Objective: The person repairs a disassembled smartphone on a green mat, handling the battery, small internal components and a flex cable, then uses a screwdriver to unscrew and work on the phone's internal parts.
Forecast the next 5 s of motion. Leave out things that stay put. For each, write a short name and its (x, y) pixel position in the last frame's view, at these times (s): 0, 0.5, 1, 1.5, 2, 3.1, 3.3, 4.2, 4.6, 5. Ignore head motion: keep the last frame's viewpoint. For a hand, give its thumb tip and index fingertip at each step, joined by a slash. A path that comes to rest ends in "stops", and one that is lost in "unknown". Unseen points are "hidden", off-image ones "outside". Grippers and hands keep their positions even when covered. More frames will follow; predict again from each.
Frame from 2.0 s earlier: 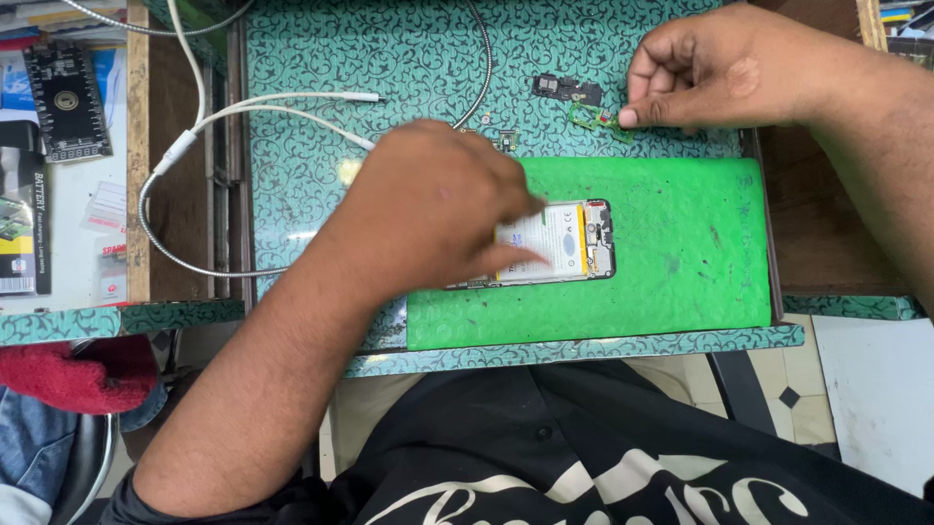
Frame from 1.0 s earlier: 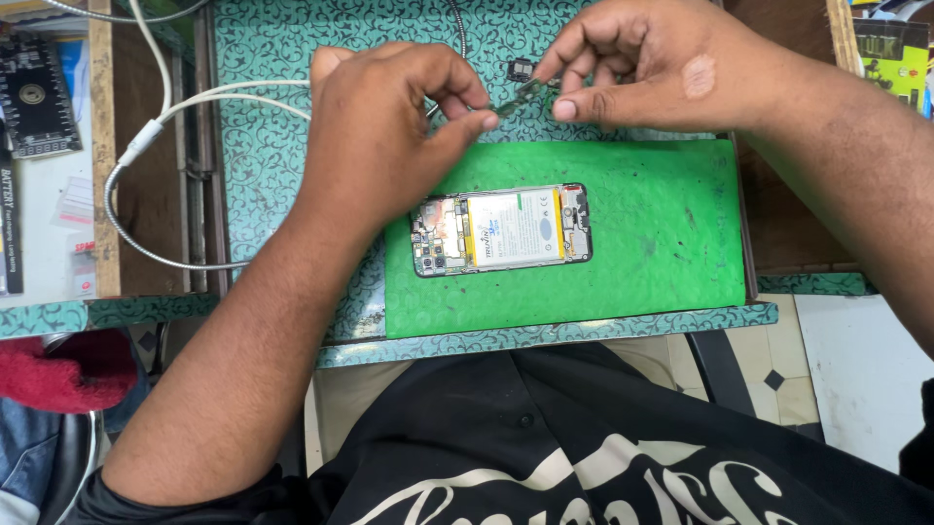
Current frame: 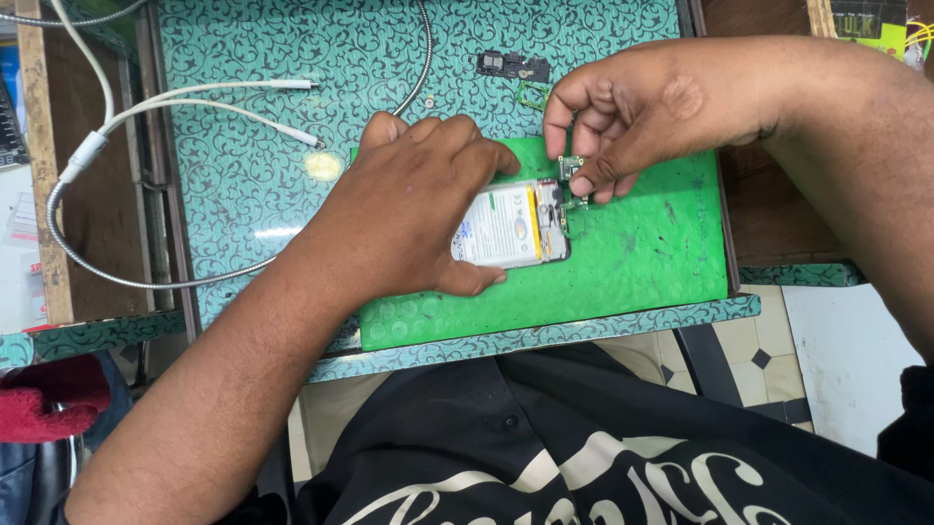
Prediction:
opened smartphone with battery: (485, 229) (474, 166) (477, 170) (476, 157) (476, 154) (489, 181) (492, 190) (476, 179) (472, 192) (460, 208)
dark green circuit board: (572, 178) (560, 120) (552, 127) (542, 99) (533, 92) (544, 113) (544, 125) (520, 105) (520, 120) (512, 131)
left hand: (487, 288)/(510, 168) (490, 218)/(472, 110) (495, 217)/(481, 108) (501, 202)/(468, 93) (503, 198)/(464, 91) (495, 136)/(505, 101) (503, 149)/(511, 114) (484, 115)/(484, 98) (488, 120)/(476, 126) (489, 134)/(470, 142)
right hand: (583, 189)/(554, 166) (574, 101)/(554, 71) (566, 107)/(551, 72) (564, 105)/(543, 57) (555, 108)/(533, 51) (562, 111)/(542, 88) (549, 121)/(546, 101) (555, 109)/(539, 76) (544, 131)/(541, 94) (540, 140)/(529, 99)

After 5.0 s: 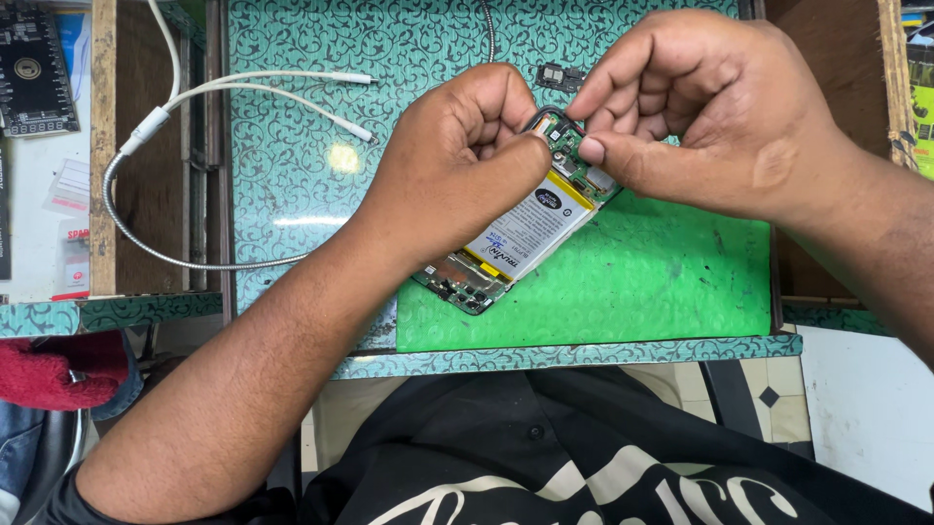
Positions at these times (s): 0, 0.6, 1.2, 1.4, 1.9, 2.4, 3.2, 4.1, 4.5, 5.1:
opened smartphone with battery: (518, 219) (523, 211) (525, 213) (526, 213) (524, 204) (529, 194) (561, 188) (560, 171) (565, 173) (551, 152)
dark green circuit board: (568, 146) (570, 137) (570, 135) (570, 135) (570, 128) (571, 122) (588, 135) (590, 114) (600, 110) (592, 68)
left hand: (545, 147)/(525, 153) (536, 125)/(521, 142) (548, 130)/(524, 144) (548, 132)/(523, 145) (546, 117)/(514, 128) (533, 103)/(538, 85) (539, 112)/(547, 72) (535, 103)/(550, 60) (556, 97)/(554, 74) (561, 144)/(562, 60)
right hand: (596, 158)/(589, 116) (594, 143)/(583, 104) (591, 143)/(582, 103) (590, 141)/(580, 104) (600, 149)/(577, 95) (601, 148)/(594, 100) (625, 182)/(652, 120) (632, 167)/(665, 112) (637, 142)/(662, 104) (616, 96)/(625, 55)

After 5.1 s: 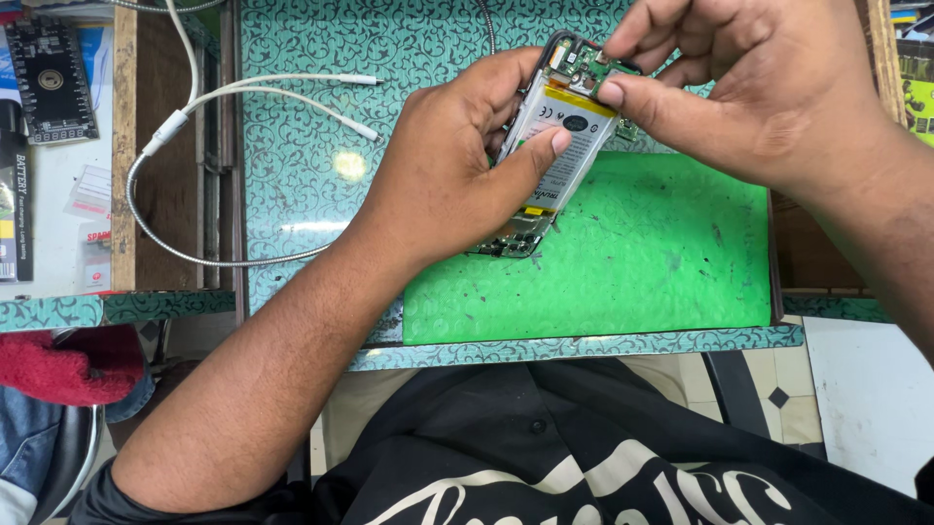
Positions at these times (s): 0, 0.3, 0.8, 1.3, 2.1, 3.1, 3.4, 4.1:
opened smartphone with battery: (552, 149) (553, 150) (557, 155) (564, 159) (563, 156) (503, 145) (503, 149) (516, 162)
dark green circuit board: (590, 67) (588, 68) (596, 76) (605, 83) (608, 79) (650, 64) (659, 71) (685, 93)
light green circuit board: (625, 131) (625, 131) (625, 131) (625, 131) (625, 131) (625, 131) (610, 115) (688, 42)
left hand: (561, 141)/(560, 59) (561, 146)/(562, 56) (569, 153)/(572, 60) (578, 158)/(584, 67) (565, 153)/(576, 69) (513, 113)/(513, 52) (513, 125)/(518, 61) (532, 138)/(545, 77)
right hand: (613, 94)/(622, 54) (615, 88)/(615, 56) (618, 89)/(630, 67) (625, 89)/(635, 83) (631, 79)/(637, 81) (648, 59)/(652, 36) (614, 134)/(640, 87) outside

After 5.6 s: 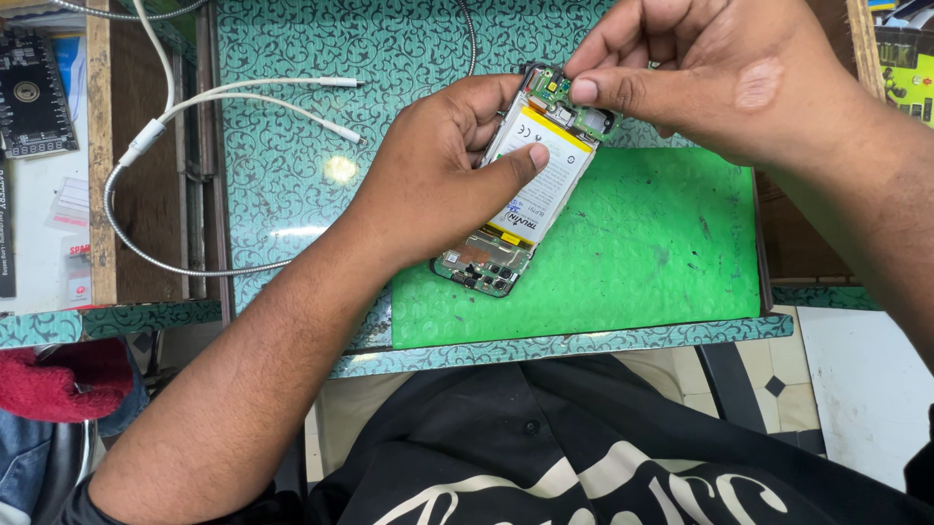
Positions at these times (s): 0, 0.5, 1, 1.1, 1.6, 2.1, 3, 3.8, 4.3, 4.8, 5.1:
opened smartphone with battery: (525, 182) (532, 181) (535, 182) (537, 182) (538, 173) (540, 180) (534, 189) (539, 192) (552, 205) stops
light green circuit board: (562, 95) (564, 89) (562, 88) (560, 87) (567, 83) (572, 97) (562, 121) (559, 121) (561, 137) stops
left hand: (542, 157)/(552, 92) (547, 159)/(557, 86) (549, 159)/(562, 93) (550, 160)/(563, 95) (551, 156)/(562, 78) (546, 151)/(562, 93) (515, 102)/(528, 104) (512, 123)/(536, 104) (532, 146)/(542, 130) (534, 149)/(550, 130) (529, 149)/(551, 127)
right hand: (581, 91)/(578, 73) (581, 88)/(574, 67) (587, 86)/(578, 67) (584, 88)/(577, 66) (593, 89)/(580, 64) (597, 93)/(571, 72) (634, 129)/(559, 82) (580, 127)/(556, 83) (585, 144)/(562, 99) (584, 149)/(558, 101) (585, 152)/(560, 104)

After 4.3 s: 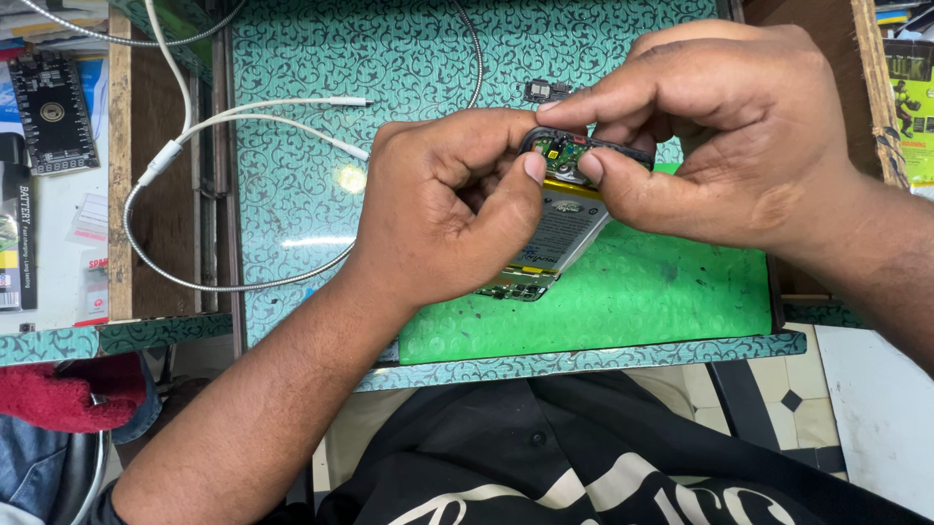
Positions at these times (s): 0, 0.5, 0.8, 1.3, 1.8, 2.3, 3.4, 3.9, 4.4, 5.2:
opened smartphone with battery: (558, 222) (558, 223) (558, 225) (557, 222) (555, 215) (562, 216) (546, 207) stops
light green circuit board: (566, 155) (568, 158) (567, 160) (569, 155) (574, 144) (580, 141) (570, 134) stops
left hand: (538, 164)/(548, 148) (540, 166)/(555, 148) (535, 166)/(557, 145) (540, 161)/(558, 146) (545, 158)/(553, 139) (549, 162)/(555, 156) (539, 150)/(552, 137) (537, 150)/(554, 137) (538, 145)/(558, 126) (537, 150)/(552, 133)
right hand: (591, 162)/(567, 118) (590, 167)/(564, 120) (591, 170)/(565, 123) (595, 166)/(567, 121) (585, 156)/(565, 109) (584, 150)/(573, 123) (590, 159)/(552, 102) stops

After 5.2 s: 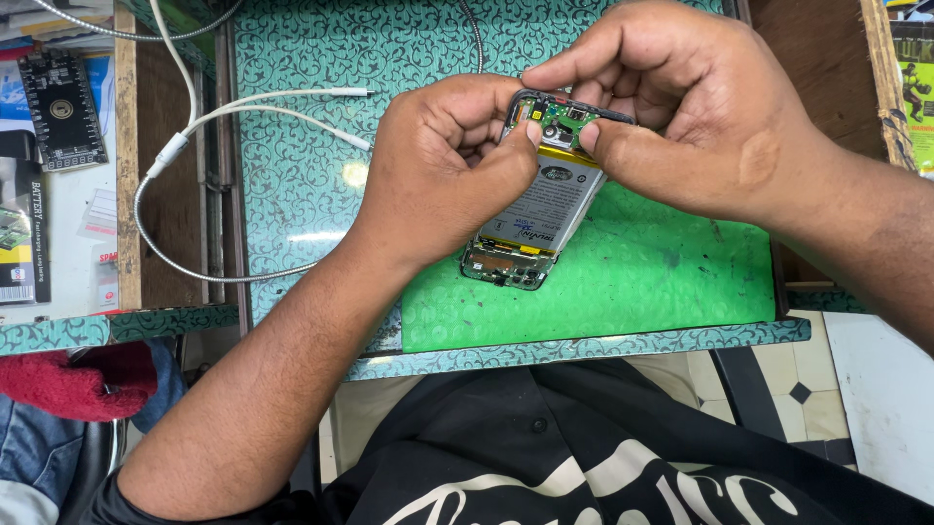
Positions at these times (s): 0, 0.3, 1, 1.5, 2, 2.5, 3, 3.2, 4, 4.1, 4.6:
opened smartphone with battery: (543, 194) (544, 193) (553, 191) (556, 195) (567, 203) (566, 201) (570, 205) (569, 205) (568, 208) (567, 209) (550, 196)
light green circuit board: (566, 120) (566, 118) (591, 106) (596, 113) (607, 118) (607, 121) (608, 127) (608, 125) (610, 129) (610, 129) (586, 106)
left hand: (538, 138)/(552, 121) (537, 134)/(548, 126) (537, 131)/(574, 88) (541, 141)/(573, 84) (548, 151)/(583, 90) (544, 151)/(584, 98) (549, 154)/(586, 97) (550, 152)/(588, 96) (549, 157)/(574, 99) (544, 159)/(575, 97) (541, 130)/(554, 90)
right hand: (586, 136)/(546, 88) (583, 138)/(541, 86) (566, 131)/(546, 74) (575, 138)/(558, 81) (584, 145)/(565, 85) (590, 149)/(569, 86) (586, 157)/(570, 91) (585, 155)/(571, 92) (583, 155)/(571, 103) (579, 156)/(568, 101) (564, 136)/(540, 80)

